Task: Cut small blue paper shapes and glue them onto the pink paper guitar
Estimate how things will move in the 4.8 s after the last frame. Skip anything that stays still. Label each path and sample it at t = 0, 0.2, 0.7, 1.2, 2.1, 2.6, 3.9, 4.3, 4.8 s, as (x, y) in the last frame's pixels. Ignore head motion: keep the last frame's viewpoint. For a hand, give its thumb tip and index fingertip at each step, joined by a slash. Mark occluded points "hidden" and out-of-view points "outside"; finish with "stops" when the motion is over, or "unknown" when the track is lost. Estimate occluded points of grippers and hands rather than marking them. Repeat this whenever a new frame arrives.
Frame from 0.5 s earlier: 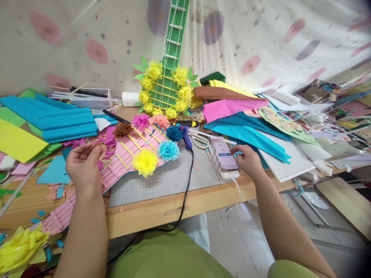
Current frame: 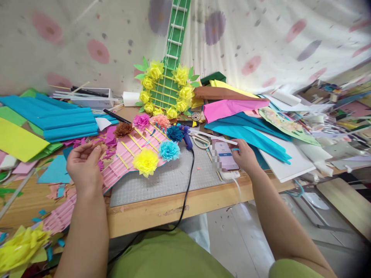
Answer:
blue hot glue gun: (187, 139) (187, 139) (187, 139) (187, 139) (187, 139) (185, 132) (177, 129) (179, 130) (182, 132)
left hand: (102, 147)/(90, 145) (102, 147)/(90, 145) (101, 147)/(90, 146) (101, 148)/(90, 147) (98, 147)/(88, 145) (120, 143)/(110, 139) (136, 137)/(129, 133) (139, 135)/(130, 132) (141, 138)/(133, 135)
right hand: (235, 151)/(228, 145) (230, 148)/(222, 140) (223, 147)/(214, 139) (227, 147)/(218, 139) (183, 141)/(186, 131) (180, 132)/(180, 136) (167, 136)/(168, 135) (169, 136)/(169, 135) (173, 140)/(172, 135)

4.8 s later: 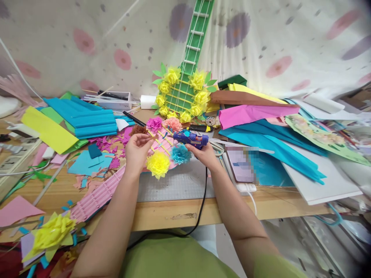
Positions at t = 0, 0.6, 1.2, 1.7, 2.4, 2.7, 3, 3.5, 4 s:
blue hot glue gun: (195, 139) (185, 143) (185, 142) (185, 141) (195, 139) (208, 136) stops
left hand: (154, 140)/(148, 138) (157, 142)/(149, 139) (159, 143)/(150, 139) (160, 142)/(151, 140) (148, 140)/(141, 138) (126, 142)/(116, 142) (132, 145)/(123, 146) (137, 141)/(132, 141) (145, 150)/(142, 144)
right hand: (185, 145)/(185, 139) (177, 150)/(178, 146) (177, 150)/(178, 145) (178, 148)/(178, 144) (186, 145)/(187, 140) (199, 139)/(201, 140) stops

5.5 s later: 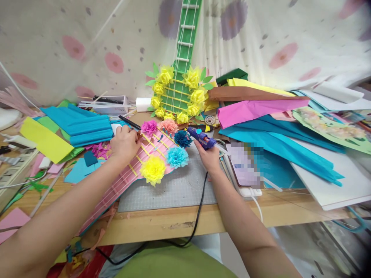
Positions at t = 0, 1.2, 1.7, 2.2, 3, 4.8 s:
blue hot glue gun: (203, 139) (203, 140) (209, 136) (201, 141) (194, 150) (194, 150)
left hand: (140, 140)/(137, 141) (133, 125)/(135, 127) (125, 142)/(127, 147) (120, 171)/(110, 160) (123, 182)/(120, 157) (107, 159)/(108, 162)
right hand: (195, 141)/(197, 140) (195, 140)/(198, 139) (203, 138)/(205, 136) (195, 144)/(200, 141) (243, 171)/(253, 153) (266, 169)/(257, 158)

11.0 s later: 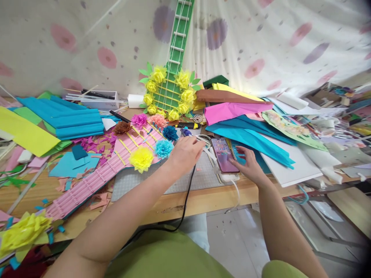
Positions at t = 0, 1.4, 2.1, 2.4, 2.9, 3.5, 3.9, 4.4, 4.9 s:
blue hot glue gun: (186, 134) (186, 135) (186, 135) (186, 135) (187, 135) (187, 134) (189, 133) (189, 134) (190, 140)
left hand: (201, 149)/(203, 147) (195, 152)/(199, 140) (195, 154)/(200, 141) (194, 154)/(198, 141) (196, 155)/(201, 142) (200, 152)/(205, 144) (199, 154)/(208, 141) (196, 155)/(202, 147) (156, 139)/(158, 142)
right hand: (230, 160)/(234, 147) (228, 152)/(230, 145) (221, 151)/(225, 141) (233, 154)/(227, 144) (234, 155)/(229, 146) (234, 156)/(229, 149) (230, 157)/(224, 149) (231, 156)/(227, 146) (230, 155)/(227, 146)

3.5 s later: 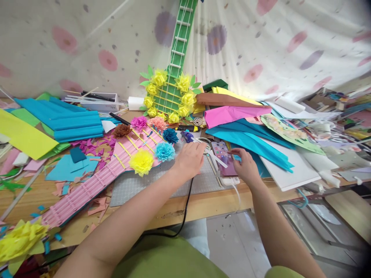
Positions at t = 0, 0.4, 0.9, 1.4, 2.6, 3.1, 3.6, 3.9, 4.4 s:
left hand: (201, 156)/(206, 148) (199, 158)/(209, 145) (197, 159)/(203, 151) (157, 142)/(159, 146) (118, 173)/(112, 150) (117, 156)/(114, 144) (143, 137)/(143, 135) (140, 133)/(141, 130) (140, 141)/(133, 137)
right hand: (234, 160)/(230, 152) (231, 160)/(225, 152) (231, 159)/(227, 150) (231, 158)/(228, 149) (226, 160)/(220, 152) (191, 147)/(196, 137) (185, 144)/(190, 142) (186, 144)/(189, 142) (185, 153)/(191, 153)

